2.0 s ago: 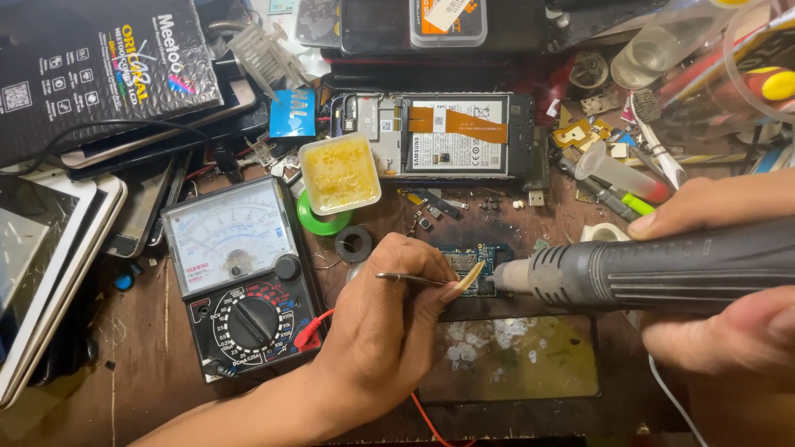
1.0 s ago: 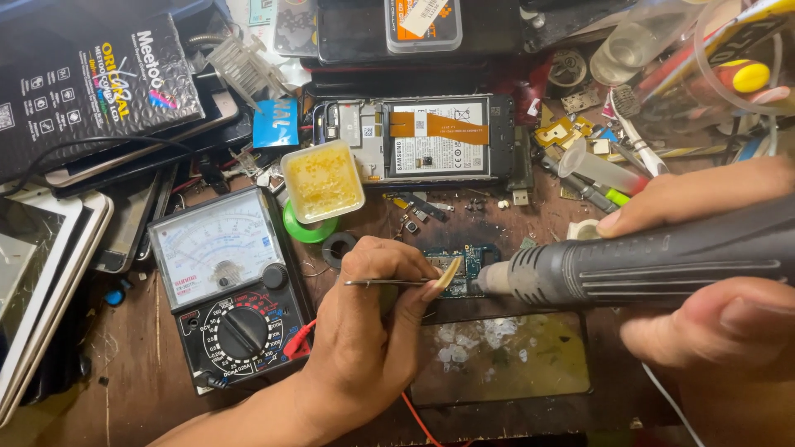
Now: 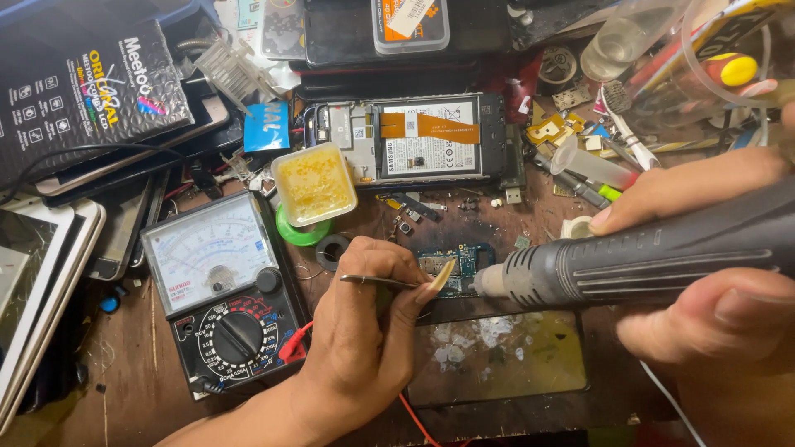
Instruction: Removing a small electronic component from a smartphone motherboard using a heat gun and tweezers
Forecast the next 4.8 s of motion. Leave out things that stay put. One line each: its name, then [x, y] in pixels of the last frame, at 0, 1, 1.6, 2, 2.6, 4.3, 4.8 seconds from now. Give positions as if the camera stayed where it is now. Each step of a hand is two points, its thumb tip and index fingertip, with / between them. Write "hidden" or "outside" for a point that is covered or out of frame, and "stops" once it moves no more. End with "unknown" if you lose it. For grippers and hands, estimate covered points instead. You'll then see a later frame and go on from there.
right hand: [710, 257]/[687, 261] [710, 289]/[658, 253] [656, 243]/[617, 222] [655, 244]/[613, 216] [707, 278]/[669, 253] [613, 267]/[690, 275] unknown

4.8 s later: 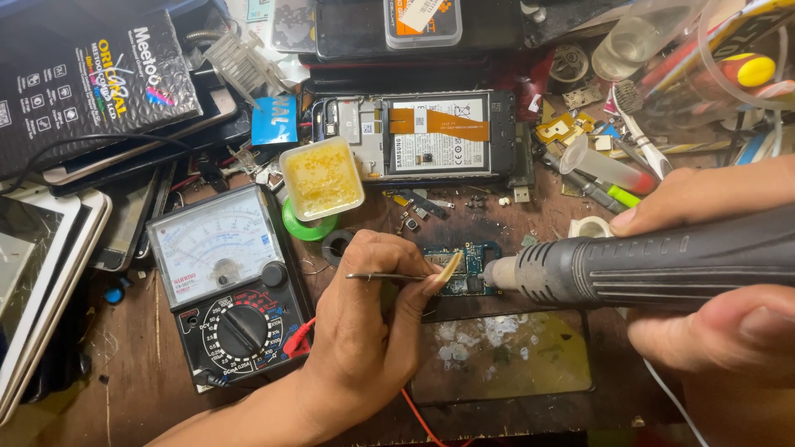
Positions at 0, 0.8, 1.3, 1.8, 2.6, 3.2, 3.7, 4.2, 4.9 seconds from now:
metal tweezers: [404, 277] [405, 280] [405, 279] [406, 279] [406, 278] [402, 280] [407, 290] [417, 296] [419, 298]
left hand: [427, 275]/[412, 271] [427, 277]/[414, 273] [428, 278]/[417, 274] [431, 276]/[417, 273] [428, 277]/[417, 274] [425, 278]/[414, 272] [436, 284]/[425, 284] [441, 288]/[431, 288] [444, 291]/[433, 291]

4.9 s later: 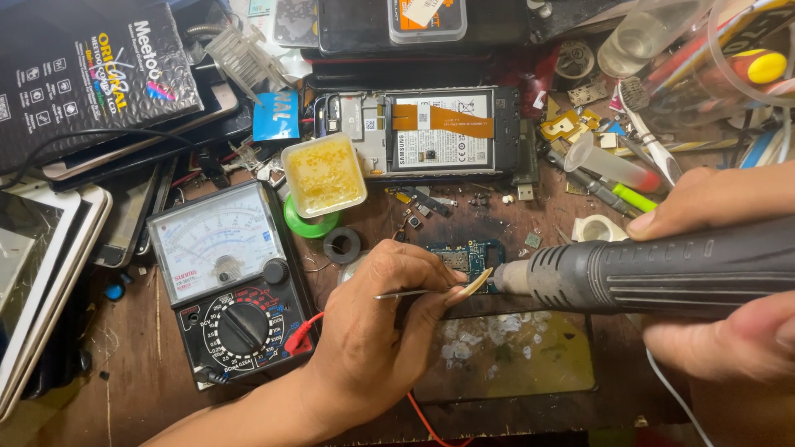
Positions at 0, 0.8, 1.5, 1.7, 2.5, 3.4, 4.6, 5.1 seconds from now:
metal tweezers: [424, 292] [423, 290] [399, 285] [403, 282] [403, 288] [413, 289] [400, 286] [401, 286]
left hand: [449, 285]/[438, 285] [448, 285]/[438, 282] [424, 280]/[415, 275] [423, 279]/[414, 276] [419, 282]/[414, 281] [427, 286]/[421, 284] [427, 290]/[417, 277] [432, 293]/[418, 276]
right hand: [669, 318]/[668, 325] [681, 305]/[710, 303] [728, 231]/outside [678, 201]/[789, 227] [732, 273]/[671, 253] [723, 266]/[651, 209] [681, 232]/[639, 229] [661, 307]/[662, 291]

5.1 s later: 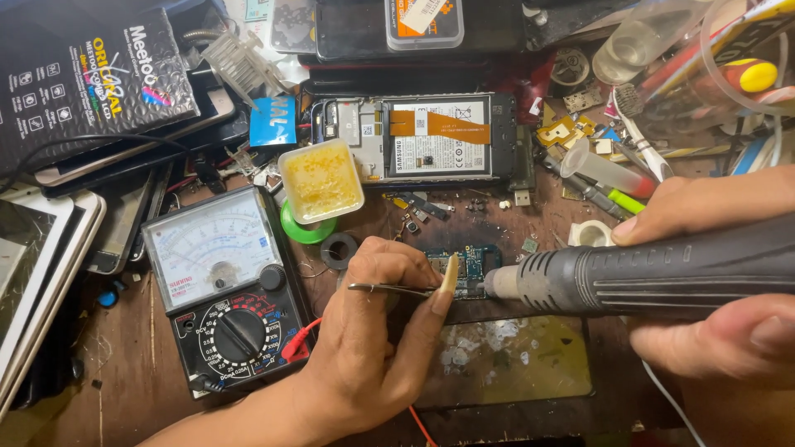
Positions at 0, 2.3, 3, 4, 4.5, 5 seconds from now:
right hand: [666, 311]/[664, 294] [755, 267]/[776, 284] [688, 237]/[680, 257] unknown

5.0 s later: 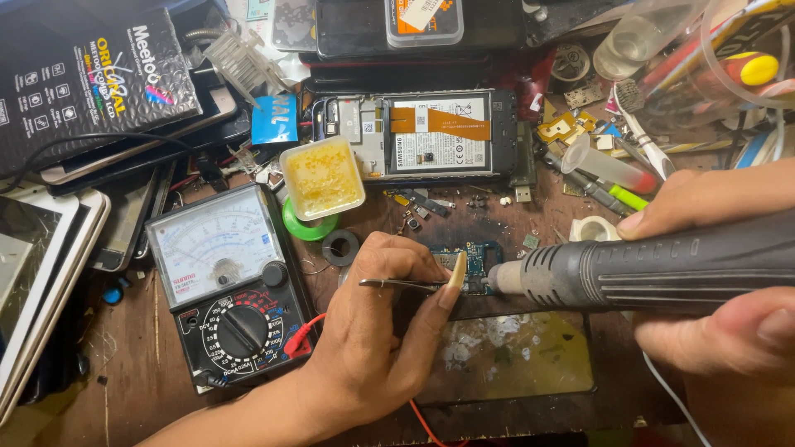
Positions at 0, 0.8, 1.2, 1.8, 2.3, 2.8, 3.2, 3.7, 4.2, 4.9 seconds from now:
black hot air gun: [648, 271] [646, 271] [646, 274] [649, 275] [648, 274] [644, 278] [644, 273] [644, 278] [651, 266] [666, 265]
right hand: [687, 228]/[645, 245] [701, 148]/[649, 196] [684, 239]/[653, 243] [745, 304]/[728, 295] [728, 327]/[745, 328] [684, 313]/[649, 303] [724, 311]/[631, 248] [727, 299]/[634, 233] [719, 272]/[662, 249] [694, 274]/[699, 281]

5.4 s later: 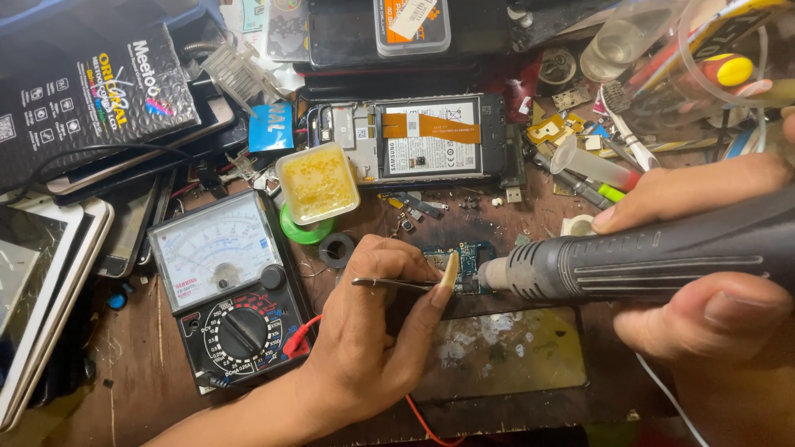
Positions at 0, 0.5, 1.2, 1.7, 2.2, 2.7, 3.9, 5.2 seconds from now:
black hot air gun: [641, 258] [644, 258] [693, 255] [682, 254] [669, 253] [670, 253] [666, 259] [654, 262]
right hand: [693, 268]/[666, 248] [690, 261]/[606, 240] [712, 253]/[652, 248] [716, 257]/[607, 251] [702, 249]/[608, 245] [713, 252]/[609, 243] [699, 254]/[613, 248] [693, 262]/[608, 257]

